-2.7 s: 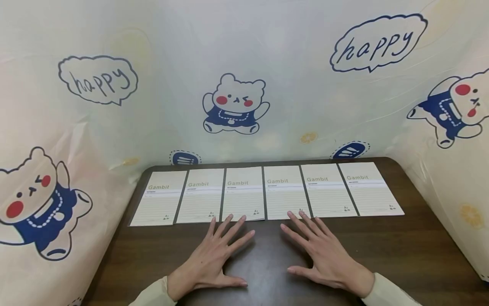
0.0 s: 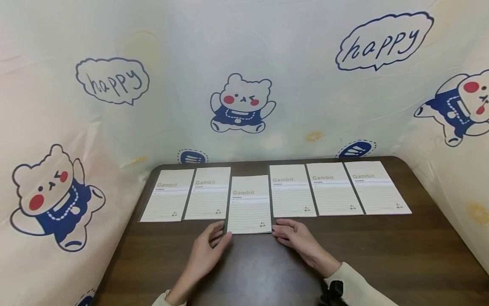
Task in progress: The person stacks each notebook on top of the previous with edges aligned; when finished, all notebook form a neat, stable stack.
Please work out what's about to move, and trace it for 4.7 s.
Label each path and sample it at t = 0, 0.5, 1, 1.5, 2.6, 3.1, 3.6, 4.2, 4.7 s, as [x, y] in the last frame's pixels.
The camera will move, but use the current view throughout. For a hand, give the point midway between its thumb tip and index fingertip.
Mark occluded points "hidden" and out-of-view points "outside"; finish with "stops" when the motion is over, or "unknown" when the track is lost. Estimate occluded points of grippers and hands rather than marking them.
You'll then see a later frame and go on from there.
cream Gambit notebook: [249, 204] [249, 203] [251, 202] [268, 190] [293, 188] stops
left hand: [220, 227] [217, 225] [220, 220] [238, 213] [265, 208] [265, 209] [258, 207] [201, 212] [202, 220]
right hand: [268, 225] [264, 224] [266, 218] [286, 211] [309, 207] [309, 208] [301, 203] [245, 213] [214, 229]

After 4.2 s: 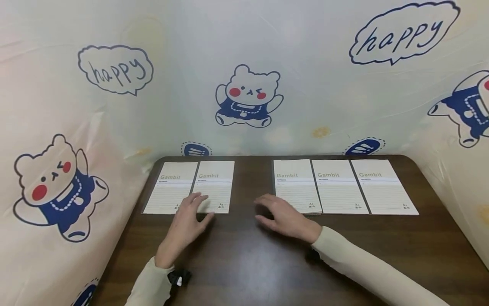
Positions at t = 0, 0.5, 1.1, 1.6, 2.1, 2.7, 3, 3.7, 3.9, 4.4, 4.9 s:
cream Gambit notebook: [213, 185] [213, 185] [215, 188] [227, 196] [227, 197] [229, 198] [231, 203] [240, 204] [241, 200] [261, 184] [289, 181]
left hand: [204, 206] [205, 214] [209, 219] [220, 231] [210, 220] [197, 209] [196, 212] [209, 216] [210, 212] [230, 195] [258, 190]
right hand: [248, 209] [217, 224] unknown

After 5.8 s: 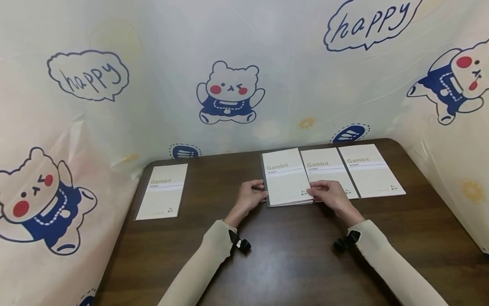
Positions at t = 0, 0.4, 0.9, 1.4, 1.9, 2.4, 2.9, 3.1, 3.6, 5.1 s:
cream Gambit notebook: [161, 191] [161, 191] [161, 191] [161, 191] [161, 191] [161, 191] [164, 189] [163, 190] [175, 193] [212, 199]
left hand: [260, 188] [259, 188] [259, 187] [252, 191] [202, 200] [149, 209] [145, 211] [146, 211] [162, 216] [189, 209]
right hand: [301, 188] [301, 190] [302, 190] [289, 188] [239, 209] [195, 225] [166, 229] [165, 229] [180, 232] [225, 215]

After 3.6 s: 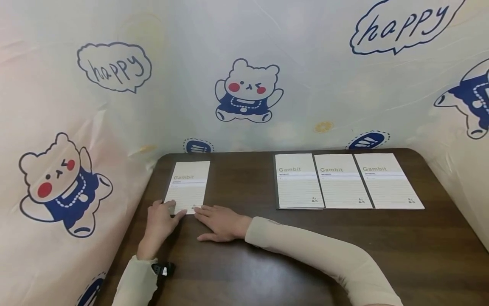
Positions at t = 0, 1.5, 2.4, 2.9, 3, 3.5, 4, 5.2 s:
cream Gambit notebook: [186, 187] [223, 196] [230, 203] [247, 195] [254, 194] [284, 186] [299, 180] [299, 180]
left hand: [172, 209] [200, 205] [199, 211] [217, 203] [224, 201] [253, 192] [269, 187] [271, 184]
right hand: [189, 227] [235, 213] [244, 211] [262, 205] [269, 203] [298, 196] [314, 189] [315, 191]

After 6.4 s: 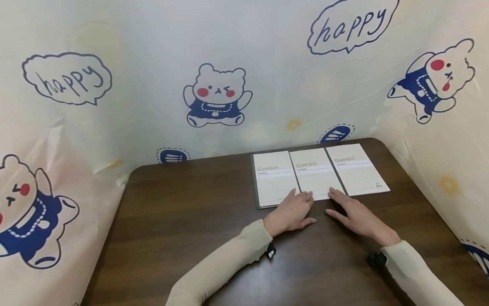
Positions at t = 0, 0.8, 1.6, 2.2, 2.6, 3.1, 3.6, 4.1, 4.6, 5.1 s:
cream Gambit notebook: [316, 173] [322, 190] [323, 192] [324, 192] [325, 192] [333, 190] [313, 180] [285, 175] [276, 176] [275, 177]
left hand: [308, 211] [314, 231] [304, 214] [301, 207] [301, 208] [306, 211] [284, 202] [259, 194] [249, 193] [249, 194]
right hand: [321, 202] [329, 222] [347, 208] [347, 207] [348, 209] [355, 211] [333, 202] [303, 192] [290, 190] [291, 192]

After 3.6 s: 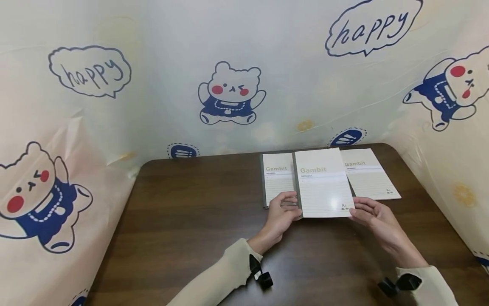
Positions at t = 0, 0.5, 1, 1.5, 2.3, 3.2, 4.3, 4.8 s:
cream Gambit notebook: [323, 183] [294, 176] [285, 176] stops
left hand: [293, 203] [268, 194] [257, 192] [257, 193] [258, 192] [306, 199] [355, 208] [354, 209]
right hand: [343, 206] [312, 194] [299, 192] [299, 193] [300, 195] [350, 192] [374, 199] [372, 202]

